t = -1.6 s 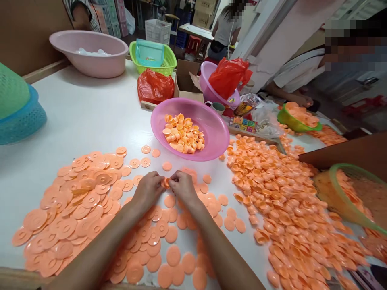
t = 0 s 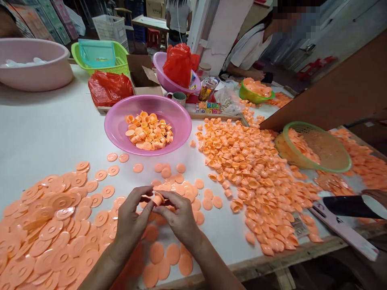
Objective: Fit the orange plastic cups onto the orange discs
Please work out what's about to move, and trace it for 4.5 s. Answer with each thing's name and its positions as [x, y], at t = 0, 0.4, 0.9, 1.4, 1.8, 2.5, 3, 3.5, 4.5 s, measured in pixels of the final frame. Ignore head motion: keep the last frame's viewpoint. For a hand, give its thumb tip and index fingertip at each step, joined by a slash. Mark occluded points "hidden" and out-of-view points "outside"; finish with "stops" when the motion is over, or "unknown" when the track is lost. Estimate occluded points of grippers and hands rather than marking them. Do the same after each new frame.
orange plastic cup: hidden hidden hidden [221, 185] [213, 179] [140, 180] [139, 181] [139, 177] hidden
orange plastic disc: hidden hidden hidden hidden [124, 190] [137, 183] [137, 183] [138, 180] hidden
left hand: [153, 200]/[156, 192] [154, 202]/[158, 197] [143, 131]/[136, 125] [123, 191]/[126, 184] [119, 187]/[125, 183] [135, 187]/[137, 181] [136, 185]/[138, 180] [134, 180]/[137, 182] [121, 163]/[122, 164]
right hand: [153, 208]/[153, 194] [160, 207]/[154, 196] [199, 181]/[194, 175] [222, 181]/[218, 181] [211, 174]/[210, 175] [143, 177]/[143, 179] [143, 178]/[144, 179] [143, 179]/[142, 181] [209, 164]/[210, 159]

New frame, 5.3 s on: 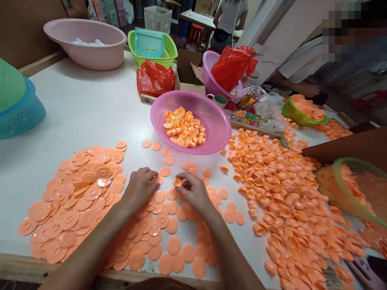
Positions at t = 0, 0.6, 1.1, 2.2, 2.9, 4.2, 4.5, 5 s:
orange plastic cup: [177, 183] [160, 180] [159, 178] [182, 195] hidden hidden hidden hidden
orange plastic disc: [159, 180] [158, 181] [159, 180] [180, 197] hidden hidden hidden hidden
orange plastic cup: hidden hidden hidden hidden [245, 184] [185, 195] [182, 189] [174, 194]
orange plastic disc: hidden hidden hidden hidden hidden [164, 205] [175, 193] [172, 195]
left hand: [155, 181]/[159, 178] [157, 182]/[159, 182] [157, 179]/[157, 179] [180, 198]/[180, 190] [188, 160]/[182, 154] [163, 208]/[166, 201] [168, 201]/[172, 193] [173, 196]/[175, 193]
right hand: [182, 185]/[179, 177] [165, 178]/[163, 180] [164, 179]/[162, 180] [183, 198]/[180, 193] [243, 189]/[238, 180] [186, 192]/[185, 193] [185, 185]/[184, 189] [180, 193]/[179, 195]

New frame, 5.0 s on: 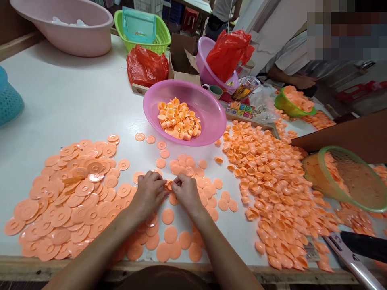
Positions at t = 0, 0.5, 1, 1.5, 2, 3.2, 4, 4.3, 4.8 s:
orange plastic cup: [218, 160] [218, 160] [221, 161] [158, 197] [158, 194] hidden hidden hidden hidden
orange plastic cup: hidden hidden hidden hidden hidden [175, 193] [157, 187] [157, 190] hidden
left hand: [168, 187]/[170, 185] [169, 182]/[165, 189] [180, 129]/[178, 127] [155, 199]/[159, 200] [157, 196]/[154, 202] [154, 194]/[158, 188] [157, 189]/[155, 192] [161, 184]/[155, 185] [139, 175]/[141, 172]
right hand: [175, 184]/[174, 187] [173, 184]/[170, 187] [225, 160]/[221, 158] [165, 197]/[164, 201] [163, 198]/[162, 204] [182, 188]/[179, 191] [162, 190]/[159, 192] [180, 186]/[175, 188] [250, 195]/[246, 196]

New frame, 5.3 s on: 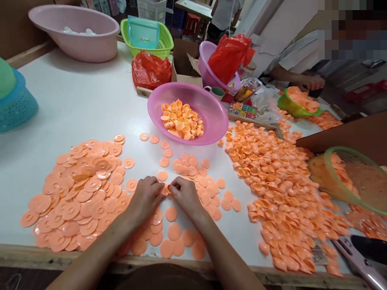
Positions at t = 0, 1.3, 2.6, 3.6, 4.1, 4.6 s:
orange plastic cup: [169, 188] [176, 179] hidden hidden hidden hidden
orange plastic disc: [164, 190] [178, 180] hidden hidden hidden hidden
orange plastic cup: hidden hidden hidden [256, 210] [240, 203] [240, 207]
orange plastic disc: hidden hidden hidden hidden [157, 185] [162, 191]
left hand: [162, 191]/[164, 189] [178, 173]/[176, 177] [157, 188]/[158, 194] [170, 137]/[168, 130] [156, 189]/[157, 183] [158, 195]/[161, 188]
right hand: [172, 187]/[171, 190] [210, 188]/[203, 183] [166, 186]/[164, 190] [258, 207]/[259, 203] [236, 199]/[237, 193] [238, 201]/[238, 200]

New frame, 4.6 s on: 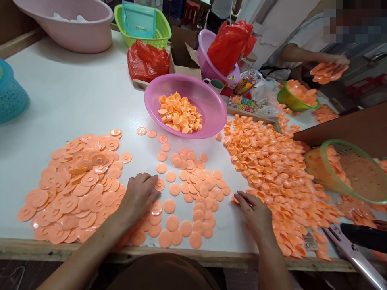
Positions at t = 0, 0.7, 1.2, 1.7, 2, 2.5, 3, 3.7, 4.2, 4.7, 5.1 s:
orange plastic cup: [235, 199] [168, 187] [159, 182] [162, 165] hidden hidden hidden hidden hidden hidden hidden
orange plastic disc: [159, 184] [158, 186] [158, 184] [163, 166] hidden hidden hidden hidden hidden hidden hidden
orange plastic cup: hidden hidden hidden hidden [248, 204] [176, 191] [162, 180] [154, 180] hidden hidden hidden
orange plastic cup: hidden hidden hidden hidden hidden hidden hidden hidden [254, 191] [203, 186] [152, 186]
left hand: [155, 189]/[157, 182] [156, 187]/[158, 184] [155, 182]/[154, 187] [162, 161]/[158, 166] [170, 148]/[169, 145] [149, 191]/[156, 184] [153, 181]/[155, 179] [154, 180]/[153, 184] [173, 132]/[168, 126] [151, 189]/[155, 188] [148, 188]/[150, 192]
right hand: [233, 194]/[233, 193] [173, 183]/[175, 185] [162, 183]/[162, 187] [212, 185]/[207, 181] [252, 201]/[248, 197] [180, 189]/[177, 191] [165, 178]/[164, 181] [157, 180]/[155, 183] [252, 189]/[249, 189] [205, 183]/[206, 183] [158, 184]/[155, 188]

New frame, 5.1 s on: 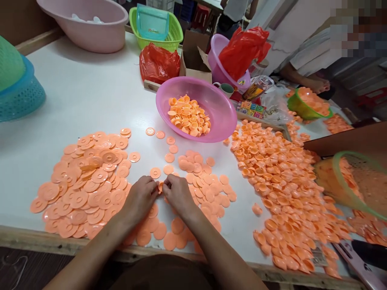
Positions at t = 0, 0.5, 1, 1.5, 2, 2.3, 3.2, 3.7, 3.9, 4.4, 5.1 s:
orange plastic cup: [161, 187] [161, 184] [186, 119] hidden hidden hidden hidden hidden hidden hidden hidden
orange plastic disc: [159, 189] [160, 186] [188, 120] hidden hidden hidden hidden hidden hidden hidden hidden
orange plastic cup: hidden hidden [272, 192] [237, 179] [159, 163] [154, 163] hidden hidden hidden hidden hidden
orange plastic disc: hidden hidden hidden [169, 141] [154, 164] [152, 165] hidden hidden hidden hidden hidden
orange plastic cup: hidden hidden hidden hidden hidden hidden [246, 171] [203, 168] [162, 176] [159, 174] hidden
left hand: [157, 188]/[158, 193] [161, 184]/[159, 191] [187, 121]/[181, 121] [158, 150]/[169, 145] [151, 168]/[155, 165] [151, 166]/[155, 165] [182, 104]/[174, 99] [155, 180]/[158, 175] [159, 178]/[160, 176] [158, 174]/[156, 178] [177, 133]/[174, 128]
right hand: [167, 186]/[165, 190] [164, 185]/[162, 189] [268, 188]/[264, 186] [241, 179]/[240, 178] [163, 162]/[160, 165] [160, 162]/[156, 165] [243, 167]/[241, 172] [200, 167]/[202, 170] [168, 174]/[168, 177] [164, 175]/[163, 179] [248, 178]/[249, 176]

